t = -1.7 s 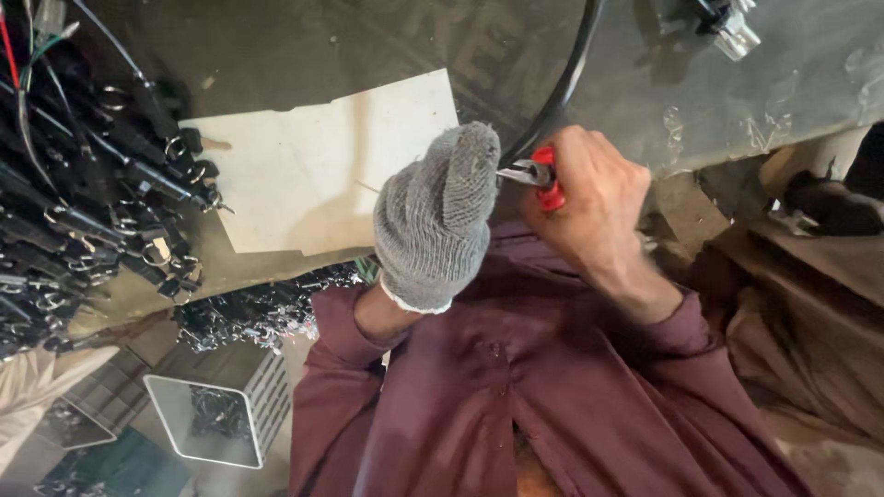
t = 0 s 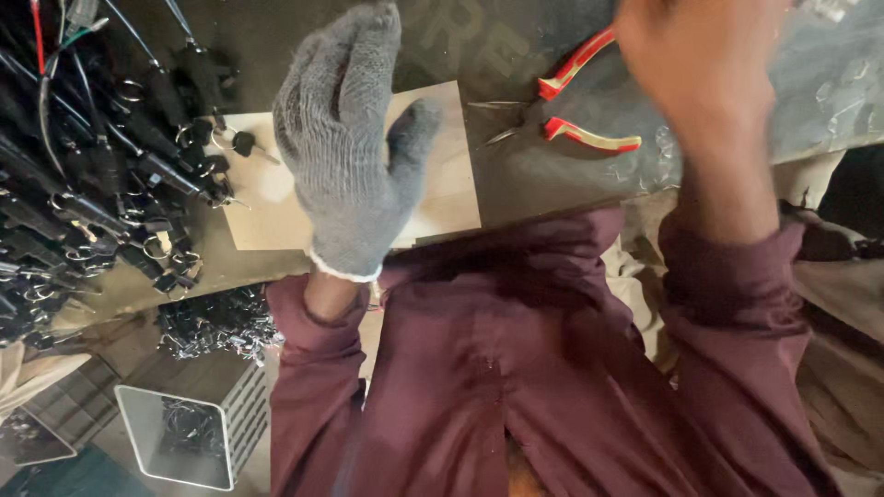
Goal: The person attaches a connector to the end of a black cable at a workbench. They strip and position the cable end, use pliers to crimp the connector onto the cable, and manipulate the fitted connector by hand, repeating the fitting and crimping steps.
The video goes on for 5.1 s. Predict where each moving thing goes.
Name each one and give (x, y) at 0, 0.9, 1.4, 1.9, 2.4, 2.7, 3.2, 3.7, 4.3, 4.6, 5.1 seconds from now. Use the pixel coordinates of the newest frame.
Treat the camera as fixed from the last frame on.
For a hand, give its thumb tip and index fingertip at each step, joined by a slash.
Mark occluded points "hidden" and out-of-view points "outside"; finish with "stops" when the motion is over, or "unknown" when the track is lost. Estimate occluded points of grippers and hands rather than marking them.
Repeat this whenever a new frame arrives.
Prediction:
red and yellow long-nose pliers: (552, 110) (552, 110) (552, 110) (552, 110) (552, 110) (552, 110) (552, 110) (552, 110) (552, 110) (554, 109) (629, 163)
black cable with key switch: hidden (388, 335) (383, 136) (624, 229) (447, 141) (436, 157) (442, 131) (439, 154) (457, 122) (436, 105) (556, 165)
left hand: (432, 115)/(378, 32) (453, 221)/(454, 198) (455, 233)/(474, 214) (559, 267)/(576, 242) (481, 156)/(463, 124) (473, 183)/(438, 125) (519, 191)/(492, 129) (506, 208)/(520, 158) (496, 178)/(509, 159) (451, 156)/(464, 113) (510, 216)/(528, 176)
right hand: (649, 16)/(653, 27) (462, 353)/(423, 311) (535, 231)/(559, 154) (714, 250)/(765, 199) (518, 192)/(508, 151) (520, 192)/(524, 145) (537, 196)/(526, 157) (519, 196)/(495, 168) (512, 195)/(517, 138) (496, 209)/(552, 98) (539, 189)/(550, 156)

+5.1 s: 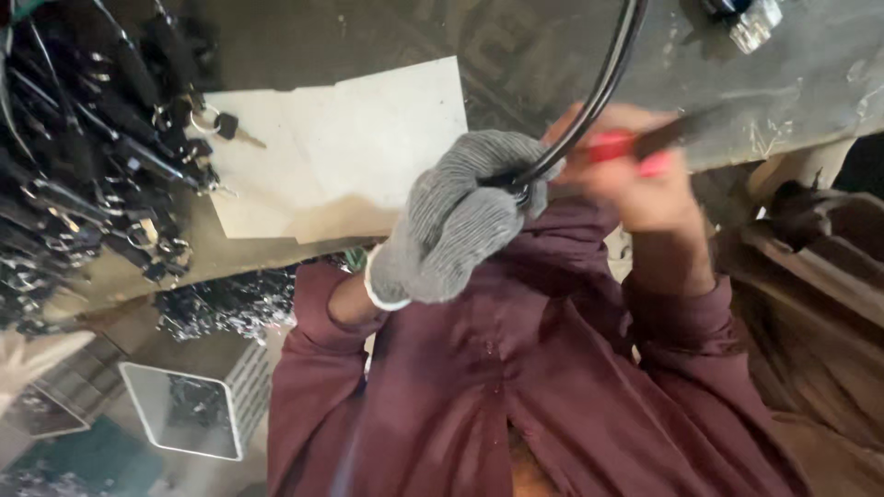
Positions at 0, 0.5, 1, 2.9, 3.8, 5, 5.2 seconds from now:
red and yellow long-nose pliers: (638, 146) (550, 158) (556, 174) (575, 74) stops
black cable with key switch: hidden hidden hidden hidden (447, 217) (450, 75) (458, 120)
left hand: (509, 205)/(529, 160) (467, 139)/(492, 103) (514, 204)/(485, 139) (456, 75)/outside (364, 178)/(403, 145) (494, 126)/(492, 83) (511, 143)/(498, 102)
right hand: (541, 172)/(553, 136) (497, 151)/(546, 131) (517, 160)/(558, 147) (531, 57)/(525, 27) (454, 246)/(464, 214) (516, 148)/(557, 78) (556, 164)/(539, 117)

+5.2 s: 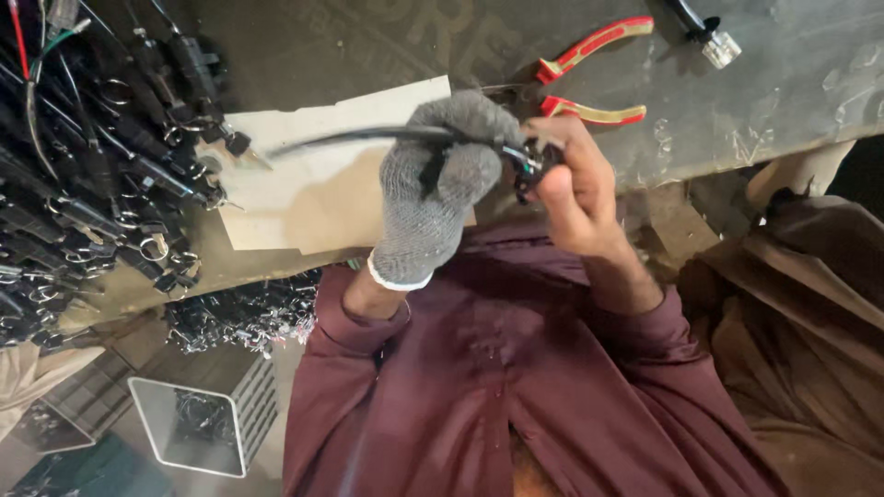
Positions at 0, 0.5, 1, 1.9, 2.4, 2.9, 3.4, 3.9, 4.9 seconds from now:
red and yellow long-nose pliers: (555, 90) (555, 90) (555, 90) (555, 90) (641, 86) (563, 169) (553, 174) (557, 174) (534, 144)
black cable with key switch: (449, 135) (437, 177) (490, 87) (466, 86) (552, 134) (563, 158) (556, 151) (560, 135) (541, 110)
left hand: (497, 155)/(484, 118) (529, 195)/(508, 152) (524, 189)/(515, 153) (487, 156)/(491, 99) (503, 183)/(526, 153) (498, 176)/(500, 139) (524, 214)/(495, 137) (507, 183)/(504, 134) (482, 164)/(464, 88)
right hand: (542, 174)/(527, 131) (525, 182)/(531, 134) (532, 171)/(514, 173) (506, 183)/(525, 114) (593, 122)/(599, 92) (508, 165)/(565, 141) (541, 175)/(541, 145) (552, 174)/(570, 149) (533, 149)/(558, 121)

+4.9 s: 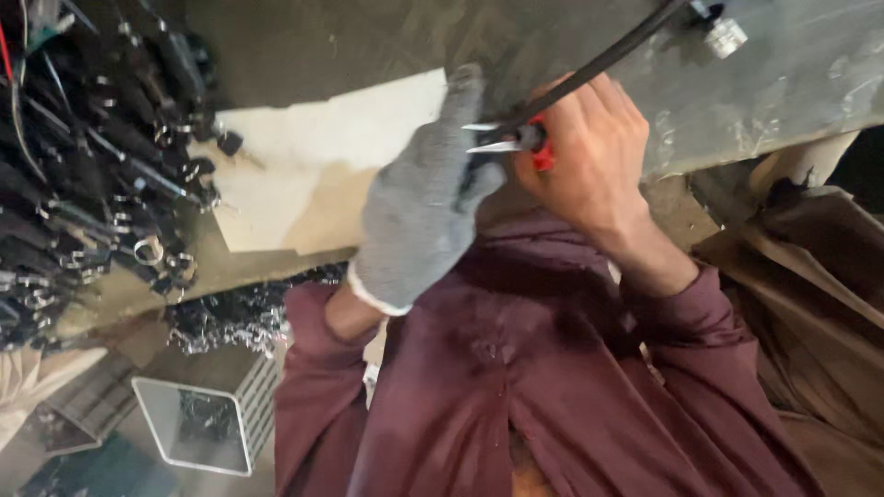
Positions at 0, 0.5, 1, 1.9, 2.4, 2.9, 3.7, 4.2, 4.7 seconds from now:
red and yellow long-nose pliers: (532, 139) (562, 61) stops
black cable with key switch: (539, 105) (193, 51) stops
black cable with key switch: hidden hidden (533, 137) (419, 157) (652, 219) (439, 116) (422, 187) (408, 167) (493, 116)
left hand: (479, 161)/(460, 83) (427, 131)/(365, 46) (534, 245)/(525, 169) (471, 182)/(480, 137) (575, 254)/(599, 237) (456, 146)/(449, 102) (505, 189)/(484, 160) (507, 173)/(461, 144) (529, 171)/(506, 123)

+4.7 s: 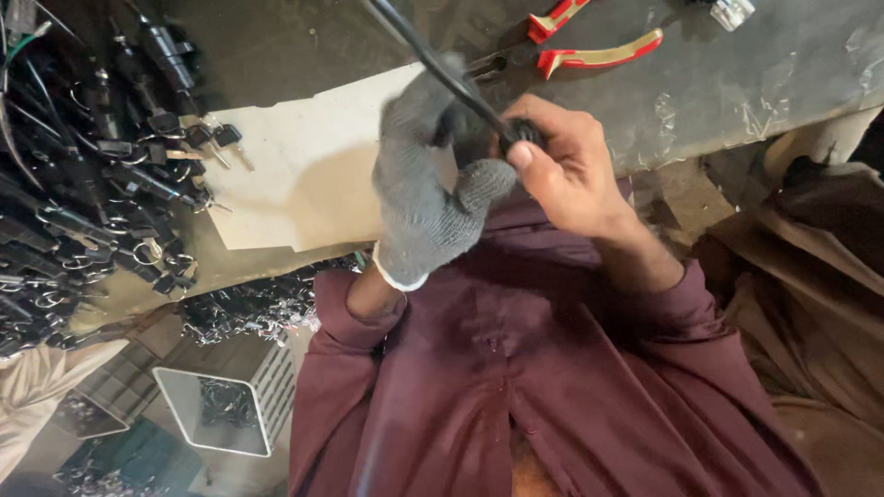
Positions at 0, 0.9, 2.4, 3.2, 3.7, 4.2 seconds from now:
red and yellow long-nose pliers: (550, 44) (550, 44) (530, 156) (550, 163) (543, 151) (538, 162)
black cable with key switch: (477, 105) (477, 74) (528, 140) (535, 162) (544, 151) (552, 150)
left hand: (514, 164)/(489, 113) (487, 142)/(490, 79) (456, 176)/(472, 109) (483, 253)/(511, 133) (495, 219)/(461, 115) (502, 202)/(467, 126)
right hand: (511, 153)/(505, 153) (506, 161)/(523, 80) (485, 145)/(529, 128) (536, 154)/(558, 133) (528, 154)/(529, 120) (501, 151)/(530, 126)

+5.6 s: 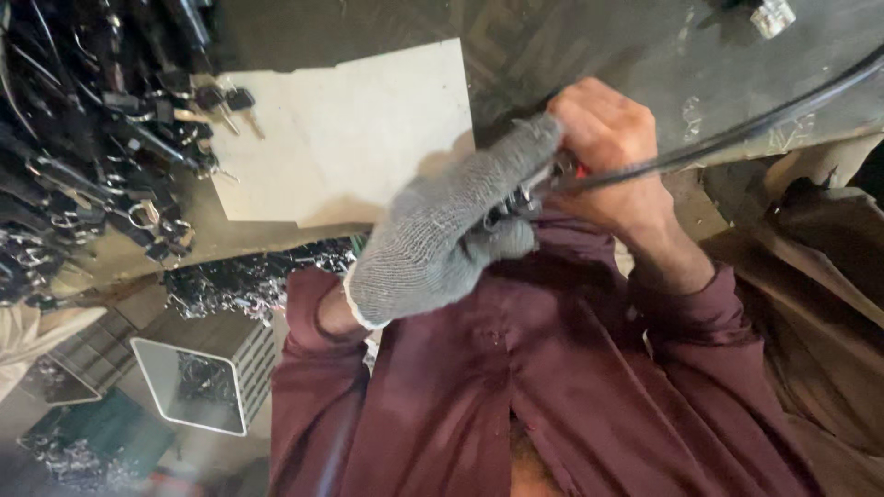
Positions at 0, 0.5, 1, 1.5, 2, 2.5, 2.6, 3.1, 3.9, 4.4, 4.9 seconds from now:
red and yellow long-nose pliers: (564, 168) (585, 84) stops
black cable with key switch: (594, 179) (398, 130) (174, 75) stops
black cable with key switch: hidden hidden outside (586, 72) (424, 219) (600, 253) (701, 278) (449, 75) (432, 134) (445, 133) (533, 165)
left hand: (511, 219)/(525, 134) (240, 93)/(67, 30) (488, 113)/outside (525, 238)/(533, 201) (348, 186)/(398, 138) (597, 292)/(619, 266) (619, 295)/(642, 267) (474, 130)/(473, 74) (512, 175)/(483, 130) (539, 194)/(546, 126) (525, 194)/(532, 175)

